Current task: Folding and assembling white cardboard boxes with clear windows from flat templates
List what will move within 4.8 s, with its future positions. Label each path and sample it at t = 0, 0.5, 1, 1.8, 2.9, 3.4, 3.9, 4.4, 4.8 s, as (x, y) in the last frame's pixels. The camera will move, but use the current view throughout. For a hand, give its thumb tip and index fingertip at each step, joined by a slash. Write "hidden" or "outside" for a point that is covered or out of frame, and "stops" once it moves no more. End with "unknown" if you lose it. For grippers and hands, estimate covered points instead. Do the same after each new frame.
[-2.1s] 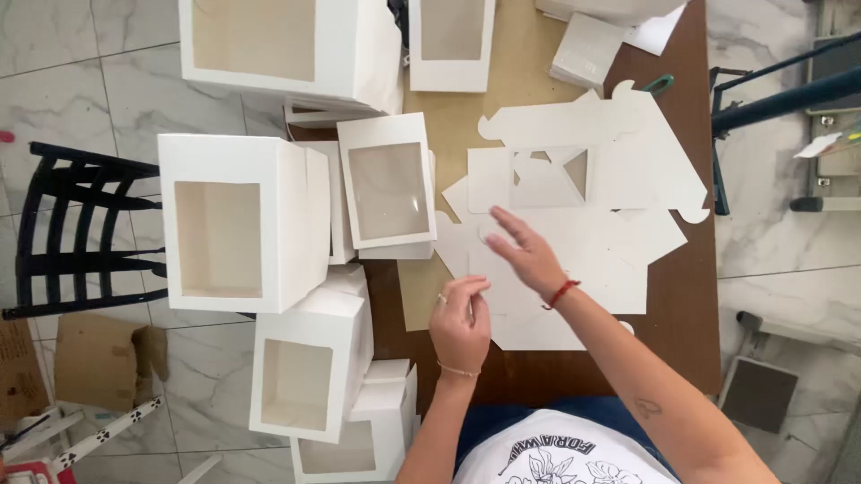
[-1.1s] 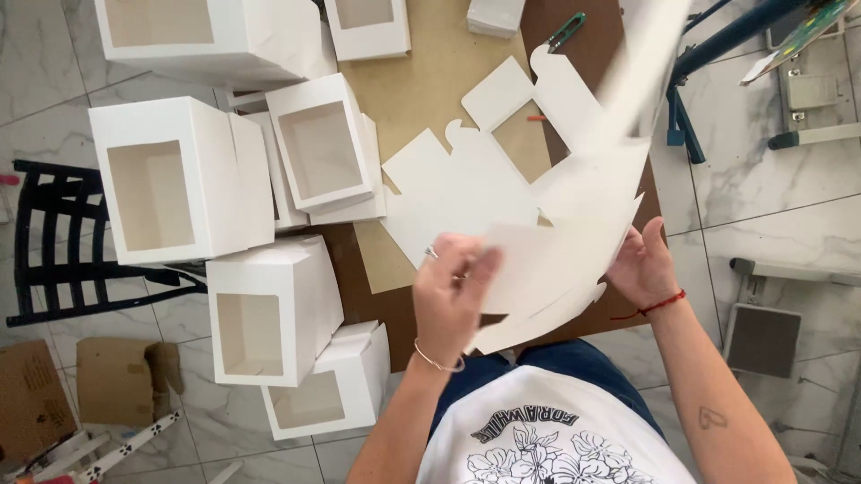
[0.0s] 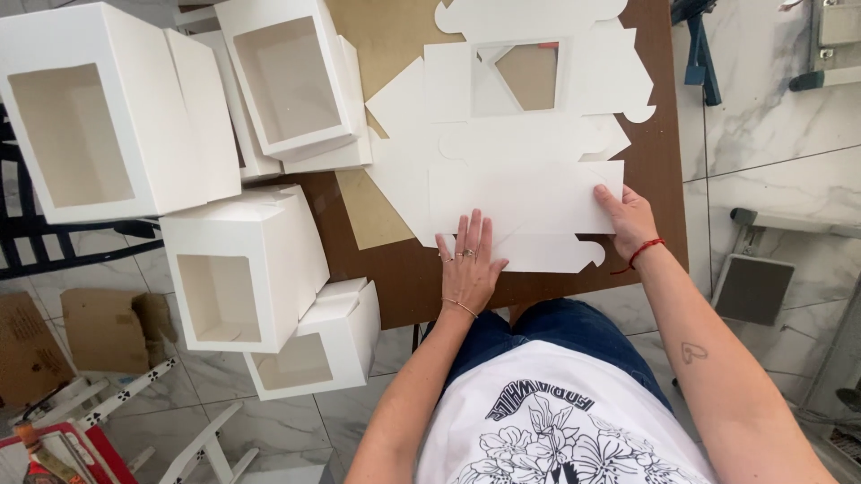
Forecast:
white cardboard box template with clear window: (525, 148) (524, 150) (526, 144) (527, 143) (570, 122) (695, 217) (525, 149) (520, 158) (523, 160)
left hand: (508, 257)/(489, 220) (491, 240)/(492, 219) (473, 228)/(452, 192) (464, 262)/(443, 244) (539, 258)/(556, 247) (532, 226)/(469, 75) (450, 217)/(445, 199) (471, 203)/(453, 167) (496, 206)/(476, 163)
right hand: (596, 184)/(599, 184) (597, 185)/(597, 187) (591, 197)/(609, 170) (594, 250)/(613, 234) (594, 234)/(597, 210) (851, 191)/(844, 138) (669, 112)/(629, 121) (563, 198)/(601, 154) (525, 206)/(553, 155)

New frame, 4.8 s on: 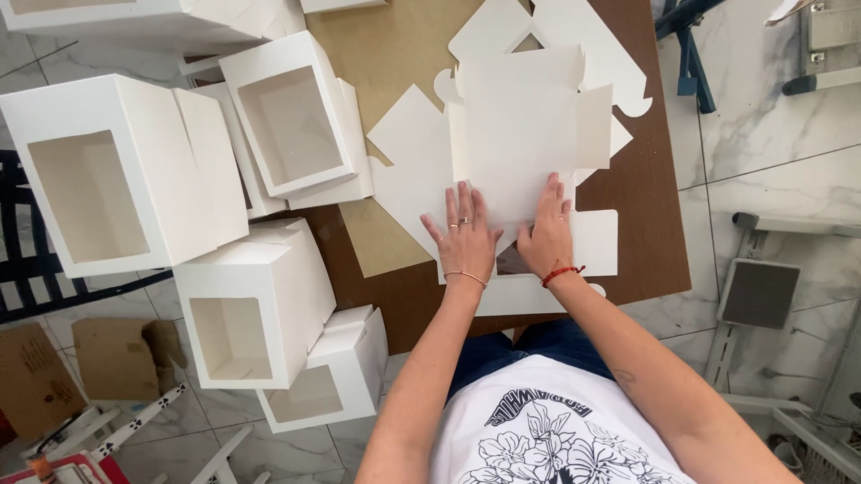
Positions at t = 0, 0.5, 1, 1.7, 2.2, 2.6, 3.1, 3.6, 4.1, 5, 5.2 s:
white cardboard box template with clear window: (521, 188) (526, 179) (518, 170) (525, 169) (520, 158) (518, 154) (518, 144) (607, 137) (626, 174) (504, 178) (505, 170)
left hand: (497, 232)/(475, 192) (458, 261)/(429, 248) (499, 268)/(461, 231) (466, 300)/(451, 277) (498, 295)/(499, 273) (482, 277)/(493, 266) (480, 230)/(471, 223) (636, 270)/(627, 258) (490, 223)/(422, 125) (566, 263)/(551, 247) (544, 253)/(540, 249)
right hand: (525, 230)/(551, 182) (615, 253)/(633, 235) (562, 255)/(595, 213) (602, 281)/(615, 264) (565, 287)/(554, 272) (569, 279)/(555, 260) (564, 222)/(564, 201) (625, 255)/(672, 208) (736, 187)/(708, 136) (542, 296)/(553, 302) (555, 294)/(565, 295)

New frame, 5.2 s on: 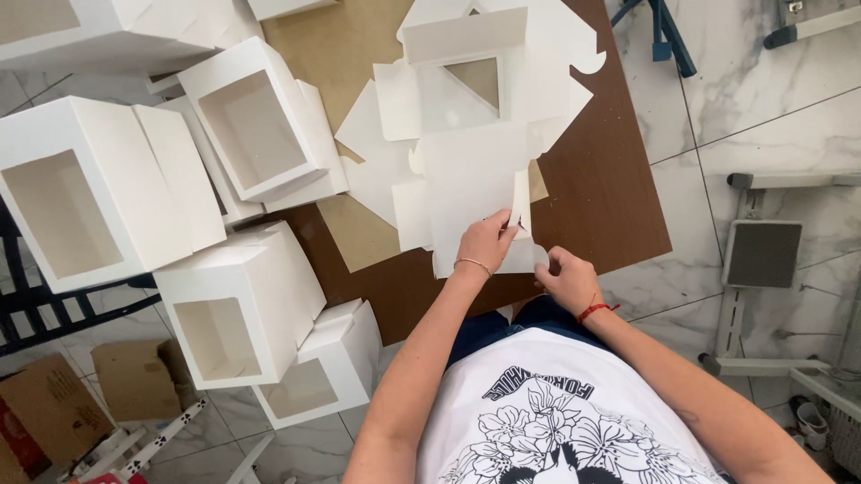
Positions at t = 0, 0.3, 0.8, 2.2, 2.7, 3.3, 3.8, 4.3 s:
white cardboard box template with clear window: (471, 155) (467, 150) (467, 143) (466, 126) (475, 119) (453, 164) (466, 191) (495, 215)
left hand: (515, 232)/(512, 228) (520, 229)/(525, 220) (521, 216)/(525, 202) (469, 207)/(468, 204) (472, 217)/(479, 214) (529, 204)/(503, 187) (517, 235)/(515, 228) (534, 251)/(530, 261)
right hand: (534, 271)/(544, 271) (532, 248)/(532, 249) (536, 245)/(534, 242) (472, 245)/(483, 253) (470, 223)/(485, 229) (547, 154)/(537, 148) (504, 185)/(520, 175) (520, 226)/(541, 215)

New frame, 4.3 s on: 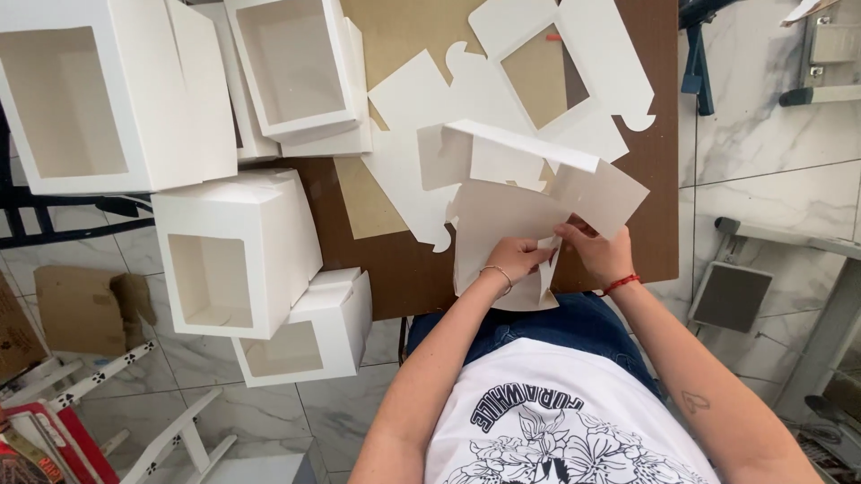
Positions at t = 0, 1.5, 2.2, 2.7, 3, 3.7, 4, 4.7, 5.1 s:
white cardboard box template with clear window: (518, 208) (531, 248) (498, 209) (490, 209) (489, 205) (507, 225) (516, 252) (512, 271) (532, 225)
left hand: (549, 252)/(543, 262) (553, 257)/(529, 249) (554, 256)/(546, 258) (559, 241)/(548, 241) (539, 245)/(545, 236) (536, 253)/(542, 242) (522, 235)/(539, 248) (547, 259)/(538, 260) (454, 278)/(438, 257)
right hand: (544, 224)/(564, 218) (562, 262)/(572, 269) (566, 257)/(573, 253) (552, 258)/(553, 257) (571, 194)/(562, 196) (546, 239)/(561, 218) (550, 254)/(565, 228) (568, 277)/(576, 260) (567, 280)/(586, 285)

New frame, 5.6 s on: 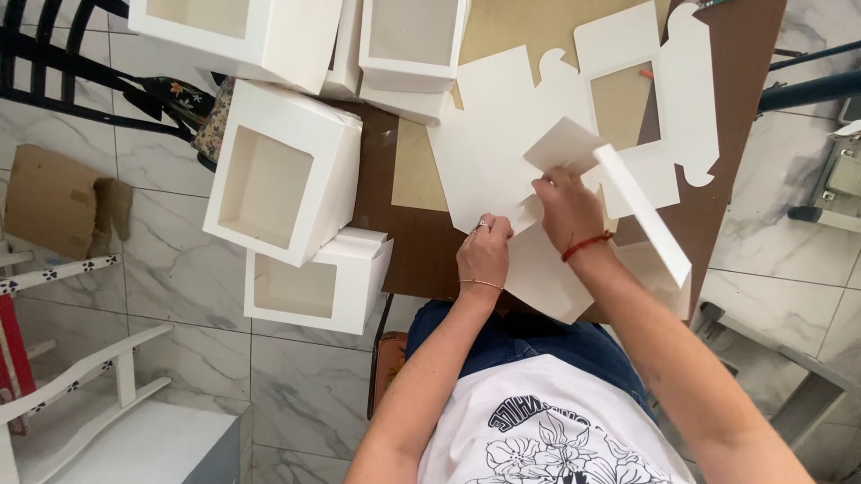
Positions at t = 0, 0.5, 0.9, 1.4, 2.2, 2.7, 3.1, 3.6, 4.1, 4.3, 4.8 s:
white cardboard box template with clear window: (585, 229) (596, 230) (591, 236) (576, 243) (583, 260) (578, 245) (587, 253) (572, 249) (568, 228) (559, 218) (552, 214)
left hand: (498, 235)/(505, 237) (502, 230)/(506, 223) (510, 241)/(509, 222) (498, 246)/(503, 245) (505, 240)/(506, 240) (521, 219)/(483, 186) (545, 212)/(542, 227) (566, 208)/(564, 227) (572, 212)/(559, 222) (645, 303)/(615, 245) (600, 255)/(599, 247)
right hand: (557, 200)/(539, 189) (550, 196)/(552, 199) (547, 197)/(552, 202) (541, 212)/(545, 218) (544, 224)/(517, 223) (590, 185)/(583, 174) (614, 162)/(600, 169) (580, 205)/(573, 180) (632, 227)/(630, 195) (636, 202)/(628, 202) (649, 186)/(636, 191)

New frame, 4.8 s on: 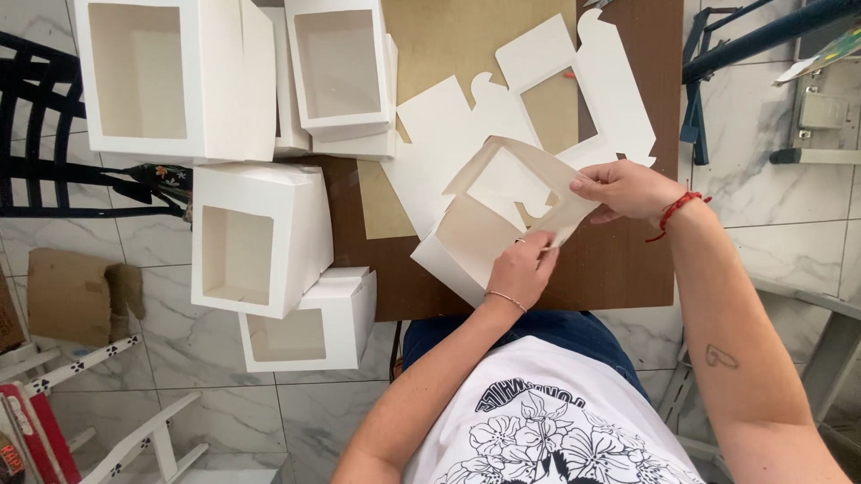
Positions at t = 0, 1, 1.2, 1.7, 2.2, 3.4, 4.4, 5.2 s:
white cardboard box template with clear window: (500, 222) (497, 239) (494, 247) (493, 246) (523, 268) (520, 257) (517, 79) (471, 15)
flat white cardboard template with cutout: (500, 128) (500, 128) (500, 128) (500, 128) (500, 128) (500, 128) (500, 128) (527, 147)
left hand: (555, 250)/(554, 242) (524, 226)/(534, 225) (537, 228)/(542, 225) (529, 225)/(520, 219) (537, 312)/(533, 295) (477, 288)/(494, 282) (430, 182)/(413, 160) (446, 229)/(428, 222)
right hand: (571, 183)/(566, 187) (535, 238)/(532, 195) (524, 252)/(568, 185) (558, 239)/(560, 248) (576, 265)/(585, 193) (575, 290)/(559, 267) (560, 112)/(584, 95) (642, 120)/(675, 110)

